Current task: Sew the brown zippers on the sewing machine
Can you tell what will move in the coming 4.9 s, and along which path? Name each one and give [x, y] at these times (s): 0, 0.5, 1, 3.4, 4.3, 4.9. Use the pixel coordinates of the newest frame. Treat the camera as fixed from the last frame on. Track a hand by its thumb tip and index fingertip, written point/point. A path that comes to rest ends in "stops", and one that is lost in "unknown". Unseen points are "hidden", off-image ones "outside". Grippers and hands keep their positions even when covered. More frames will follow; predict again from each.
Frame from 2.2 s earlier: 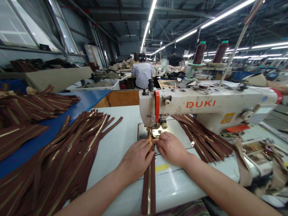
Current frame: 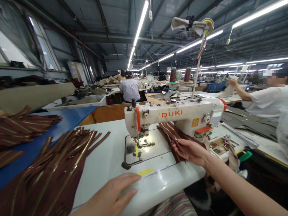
brown zipper with gold teeth: [173, 141] [161, 157] [156, 156] [143, 205] [134, 159] [131, 161]
left hand: [135, 189]/[136, 177] [170, 168]/[169, 167] [162, 172]/[163, 167] [134, 200]/[149, 201] [131, 145]/[132, 140] [134, 163]/[136, 153]
right hand: [176, 140]/[174, 143] [165, 156]/[163, 158] [176, 143]/[181, 134] [138, 201]/outside [139, 164]/[141, 165] [140, 161]/[136, 162]

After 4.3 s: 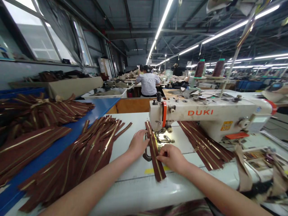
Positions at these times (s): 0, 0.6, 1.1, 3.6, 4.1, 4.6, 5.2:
left hand: [152, 138]/[152, 133] [154, 155]/[156, 146] [157, 159]/[157, 150] [157, 148]/[159, 145] [158, 149]/[160, 144] stops
right hand: [159, 157]/[161, 159] [160, 154]/[156, 154] [159, 155]/[155, 155] [156, 135]/[154, 134] stops

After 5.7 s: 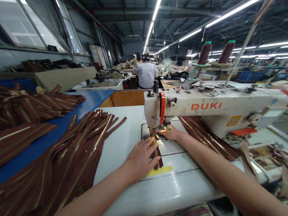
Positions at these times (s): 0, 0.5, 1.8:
left hand: [158, 158]/[158, 145] [158, 161]/[158, 148] [156, 150]/[159, 144]
right hand: [155, 131]/[153, 130] [166, 154]/[161, 153] [161, 149]/[157, 150]

